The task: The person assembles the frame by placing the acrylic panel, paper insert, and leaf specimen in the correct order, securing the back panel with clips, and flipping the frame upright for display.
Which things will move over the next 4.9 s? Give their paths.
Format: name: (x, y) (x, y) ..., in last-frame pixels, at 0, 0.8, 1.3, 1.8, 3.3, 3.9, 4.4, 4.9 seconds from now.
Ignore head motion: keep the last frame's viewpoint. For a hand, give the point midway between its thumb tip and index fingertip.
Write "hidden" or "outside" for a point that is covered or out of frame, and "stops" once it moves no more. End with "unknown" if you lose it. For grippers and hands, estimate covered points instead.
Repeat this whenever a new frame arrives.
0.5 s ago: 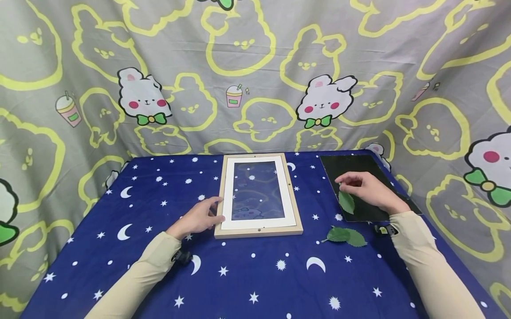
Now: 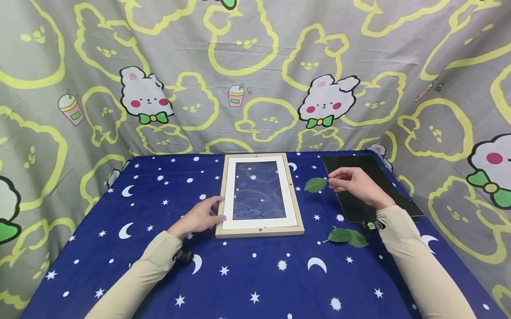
green leaf: (315, 185) (290, 167) (275, 164) (266, 158) (257, 168) stops
right hand: (331, 182) (304, 171) (292, 167) (278, 161) (268, 170) (265, 174) (267, 172) (272, 170)

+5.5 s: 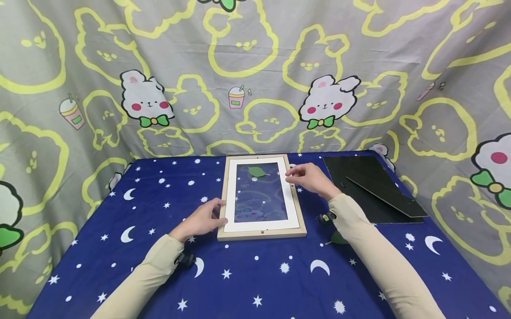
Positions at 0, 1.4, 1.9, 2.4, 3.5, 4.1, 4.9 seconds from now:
green leaf: (338, 237) (338, 237) (338, 237) (338, 237) (340, 237) (336, 232) (319, 217)
right hand: (287, 179) (336, 217) (339, 232) (340, 234) (331, 250) (323, 228) (311, 205)

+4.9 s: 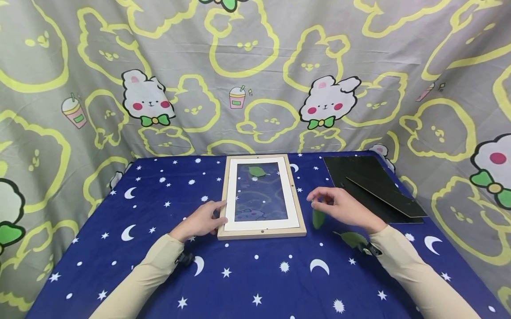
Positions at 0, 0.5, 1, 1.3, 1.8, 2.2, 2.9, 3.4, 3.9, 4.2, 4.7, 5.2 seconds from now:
green leaf: (319, 216) (288, 203) (279, 197) (275, 188) (269, 185) (263, 185) (261, 180) (259, 185) stops
right hand: (311, 204) (300, 196) (292, 189) (289, 187) (283, 187) (279, 185) (275, 181) (272, 185) stops

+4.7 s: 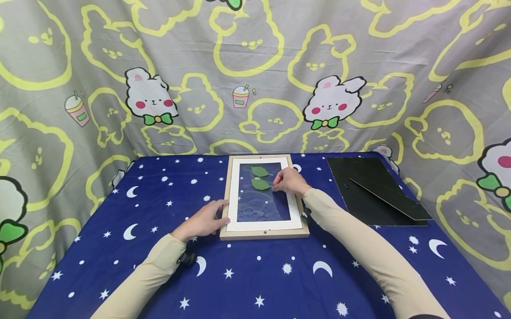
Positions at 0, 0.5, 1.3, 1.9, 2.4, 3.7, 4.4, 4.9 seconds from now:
green leaf: (356, 242) (356, 242) (356, 242) (356, 242) (356, 242) (362, 246) (358, 245) (345, 236)
right hand: (274, 189) (276, 189) (301, 187) (333, 186) (344, 206) (341, 242) (338, 236) (329, 223)

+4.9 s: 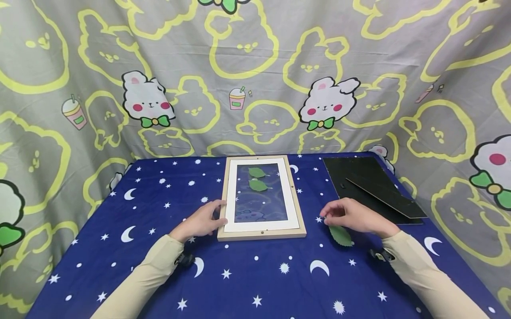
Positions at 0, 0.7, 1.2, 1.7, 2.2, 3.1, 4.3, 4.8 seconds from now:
green leaf: (340, 234) (305, 219) (286, 207) (275, 196) (269, 194) (259, 198) stops
right hand: (325, 223) (305, 203) (296, 197) (291, 196) (283, 197) (271, 202) (274, 208) (274, 208)

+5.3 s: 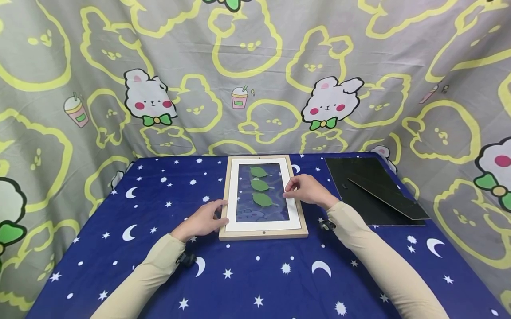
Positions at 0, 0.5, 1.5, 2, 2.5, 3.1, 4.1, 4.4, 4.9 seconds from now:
right hand: (286, 196) (309, 186) (369, 170) (401, 181) (404, 192) (399, 197) (403, 196) (405, 188) (403, 188)

